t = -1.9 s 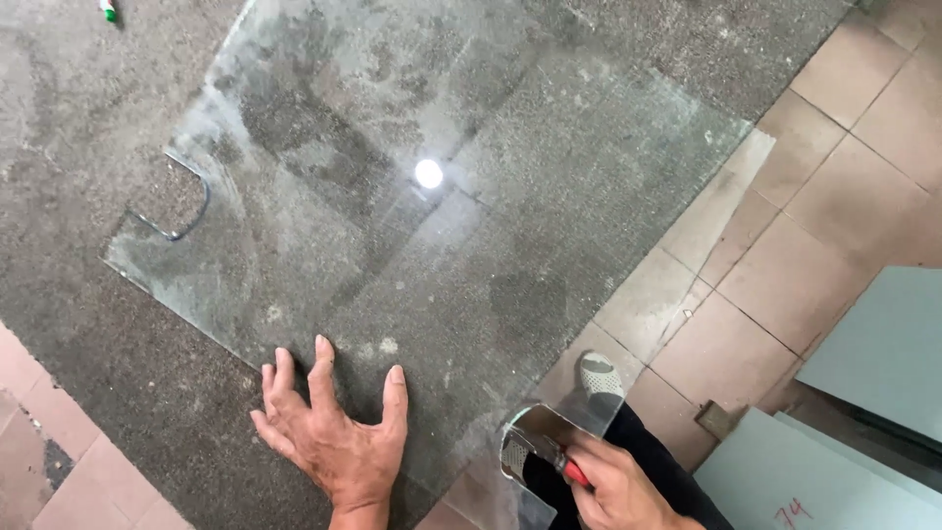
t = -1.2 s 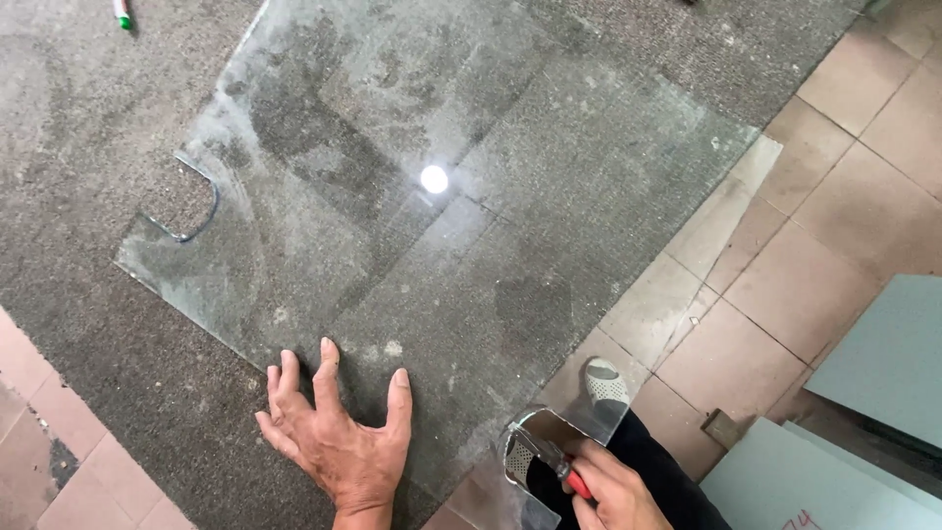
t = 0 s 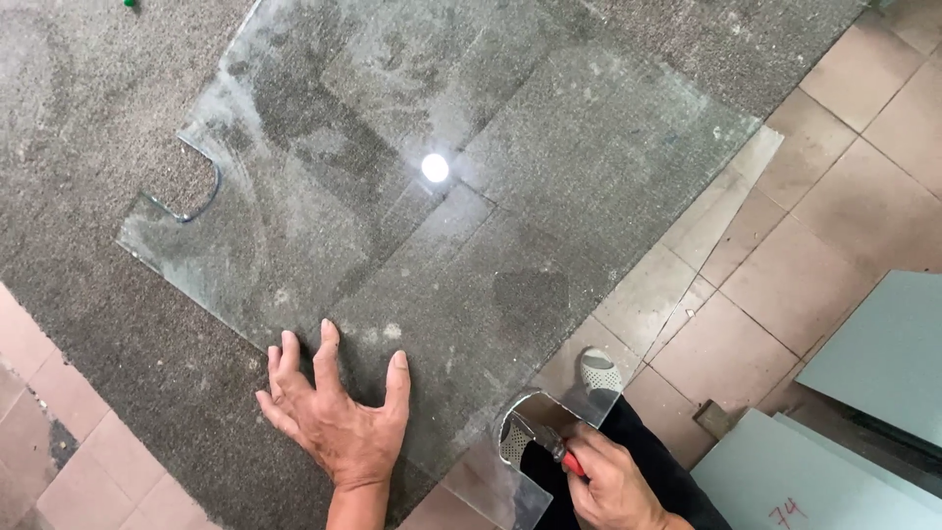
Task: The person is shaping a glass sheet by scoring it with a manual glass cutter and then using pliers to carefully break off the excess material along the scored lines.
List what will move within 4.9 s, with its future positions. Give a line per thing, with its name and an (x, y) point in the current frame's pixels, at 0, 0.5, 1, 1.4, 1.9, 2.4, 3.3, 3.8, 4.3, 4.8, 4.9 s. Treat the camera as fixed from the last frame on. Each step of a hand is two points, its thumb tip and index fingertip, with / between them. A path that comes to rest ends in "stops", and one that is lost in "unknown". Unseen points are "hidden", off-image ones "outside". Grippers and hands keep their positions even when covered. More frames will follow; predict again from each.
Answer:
red-handled pliers: (561, 453) (562, 451) (572, 457) (602, 438) (599, 437) (590, 453) (570, 454) (563, 448) (568, 446) (621, 460) (643, 442)
right hand: (570, 455)/(565, 458) (570, 464)/(564, 477) (609, 478)/(595, 483) (632, 456)/(612, 465) (615, 448)/(624, 462) (615, 473)/(605, 486) (592, 479)/(579, 488) (584, 484)/(564, 480) (582, 472)/(563, 476) (630, 490)/(629, 491) (662, 481)/(640, 458)

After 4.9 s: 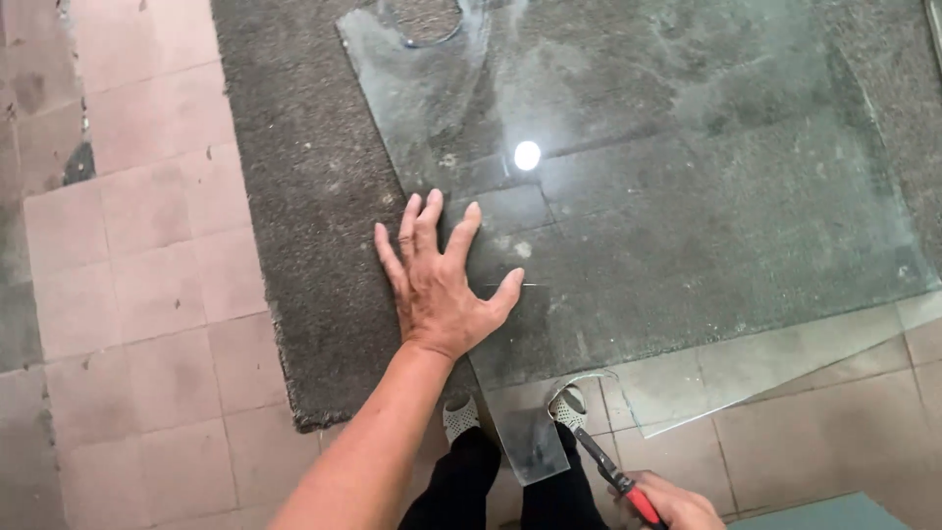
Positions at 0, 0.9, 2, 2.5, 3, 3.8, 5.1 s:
red-handled pliers: (623, 484) (641, 401) (639, 404) (633, 403) (672, 485) (601, 444) (604, 445)
left hand: (518, 276)/(478, 212) (521, 274)/(469, 200) (521, 272)/(469, 199) (521, 271)/(468, 198) (465, 415)/(435, 414) (536, 408)/(528, 417) (538, 406)/(532, 414)
right hand: (623, 524)/(610, 496) (690, 408)/(701, 408) (679, 406)/(704, 409) (655, 399)/(689, 407) (667, 505)/(682, 508) (634, 471)/(619, 476) (635, 472)/(623, 478)

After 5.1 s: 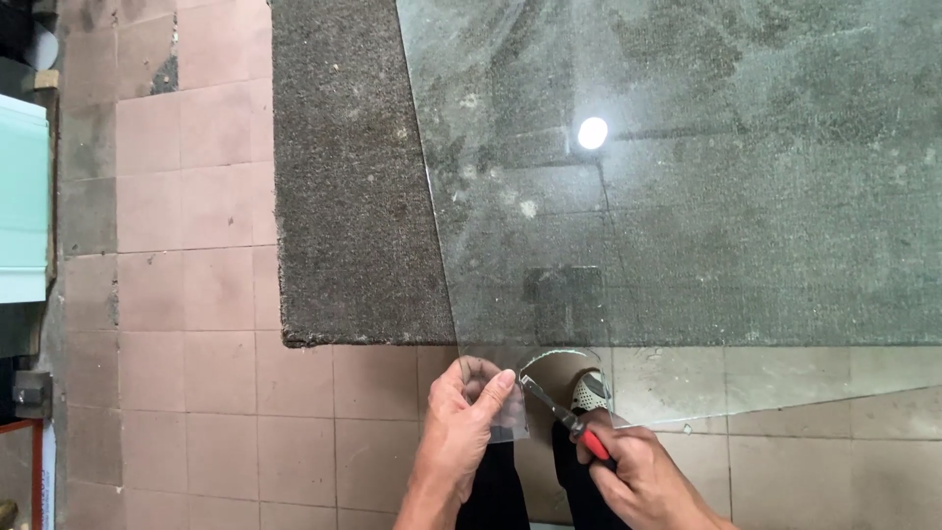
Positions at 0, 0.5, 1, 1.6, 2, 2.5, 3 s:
red-handled pliers: (577, 428) (581, 431) (578, 442) (586, 443) (587, 439) (594, 435) (624, 456)
right hand: (603, 462)/(588, 465) (612, 471)/(595, 471) (611, 488)/(599, 481) (615, 492)/(606, 486) (619, 490)/(593, 460) (618, 476)/(626, 482) (669, 514)/(655, 504)

